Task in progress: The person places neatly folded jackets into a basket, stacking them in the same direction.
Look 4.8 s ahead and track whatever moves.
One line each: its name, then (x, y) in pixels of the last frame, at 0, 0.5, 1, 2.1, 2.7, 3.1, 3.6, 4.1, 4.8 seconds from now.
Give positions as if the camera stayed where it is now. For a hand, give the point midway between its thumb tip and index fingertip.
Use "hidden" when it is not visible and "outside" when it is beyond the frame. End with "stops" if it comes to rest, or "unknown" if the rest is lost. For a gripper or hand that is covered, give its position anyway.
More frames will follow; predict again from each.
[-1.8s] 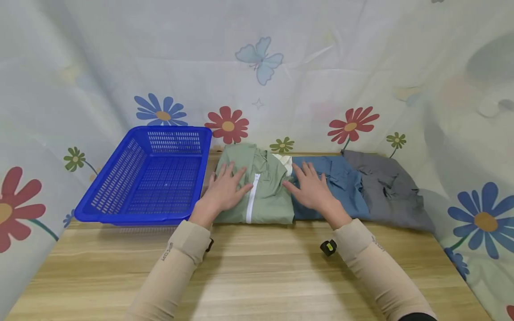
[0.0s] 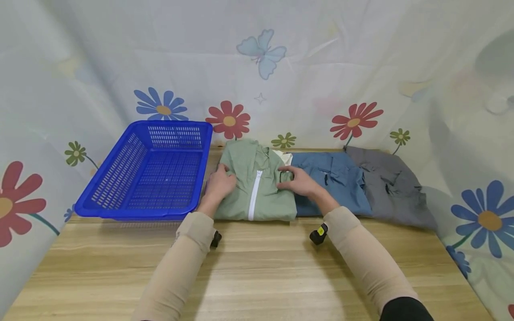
folded green jacket with white zipper: (256, 181) (257, 183) (261, 181) (249, 155) (208, 153) (185, 154) (162, 160) (153, 167) (157, 173)
left hand: (226, 171) (225, 174) (227, 171) (211, 142) (176, 138) (155, 140) (134, 146) (126, 152) (155, 152)
right hand: (272, 175) (273, 176) (277, 172) (268, 140) (233, 135) (211, 136) (188, 141) (180, 148) (205, 152)

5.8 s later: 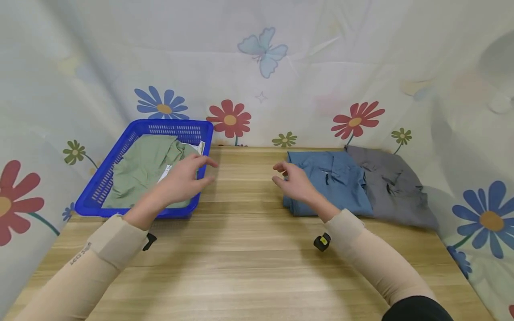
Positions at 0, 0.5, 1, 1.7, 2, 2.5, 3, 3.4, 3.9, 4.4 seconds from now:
folded blue jacket: (327, 182) (327, 182) (323, 182) (302, 180) (293, 181) (285, 184) (286, 184) (284, 185) (283, 187) (283, 191)
left hand: (213, 172) (243, 190) (253, 198) (253, 186) (250, 182) (249, 179) (251, 177) (252, 174) (251, 173) (252, 183)
right hand: (267, 172) (306, 175) (307, 182) (290, 181) (281, 182) (284, 176) (305, 176) (302, 178) (301, 181) (301, 186)

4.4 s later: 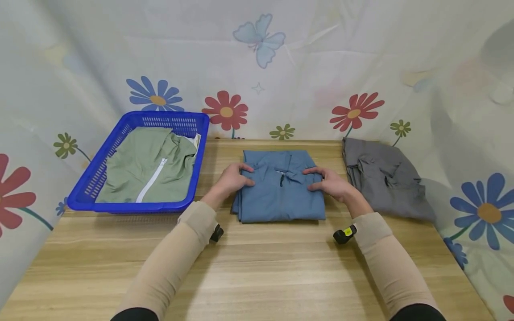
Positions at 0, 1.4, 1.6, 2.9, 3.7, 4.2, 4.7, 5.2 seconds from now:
folded blue jacket: (280, 185) (252, 164) (243, 162) (179, 154) (155, 153) (152, 163) stops
left hand: (250, 177) (218, 151) (209, 150) (150, 141) (130, 137) (121, 127) (142, 131) (162, 142)
right hand: (299, 179) (276, 154) (268, 152) (208, 146) (186, 144) (193, 138) (212, 144) (233, 157)

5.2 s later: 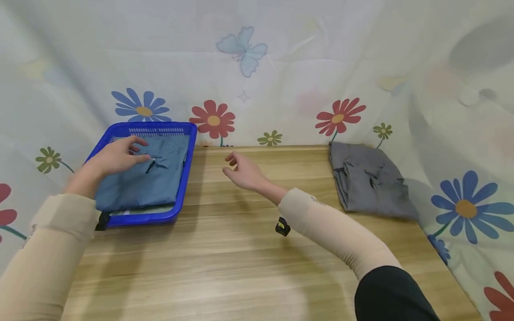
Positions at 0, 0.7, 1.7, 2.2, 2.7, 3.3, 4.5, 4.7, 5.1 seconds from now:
folded gray jacket: (371, 181) (371, 181) (370, 182) (370, 183) (353, 183) (328, 185) (280, 194) (274, 196) (274, 197)
left hand: (148, 151) (169, 159) (204, 170) (225, 187) (239, 200) (248, 205) (245, 186) stops
right hand: (221, 164) (268, 174) (346, 166) (346, 172) (329, 175) (306, 178) (262, 184) (258, 186) (278, 183)

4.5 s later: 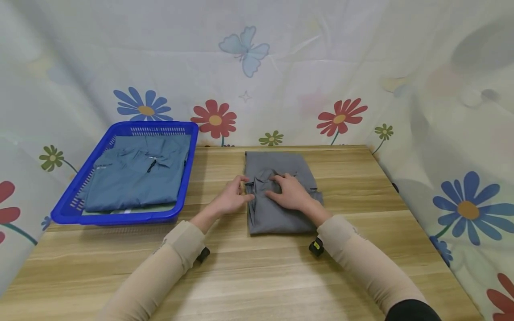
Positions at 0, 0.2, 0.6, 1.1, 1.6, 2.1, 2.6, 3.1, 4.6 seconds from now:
folded gray jacket: (282, 193) (276, 196) (277, 196) (276, 197) (276, 197) (271, 200) (268, 200) (258, 191) (160, 165)
left hand: (247, 186) (246, 185) (245, 183) (246, 180) (247, 177) (247, 185) (244, 187) (229, 179) (139, 150)
right hand: (263, 184) (260, 186) (279, 183) (294, 184) (290, 184) (287, 189) (285, 190) (276, 181) (191, 152)

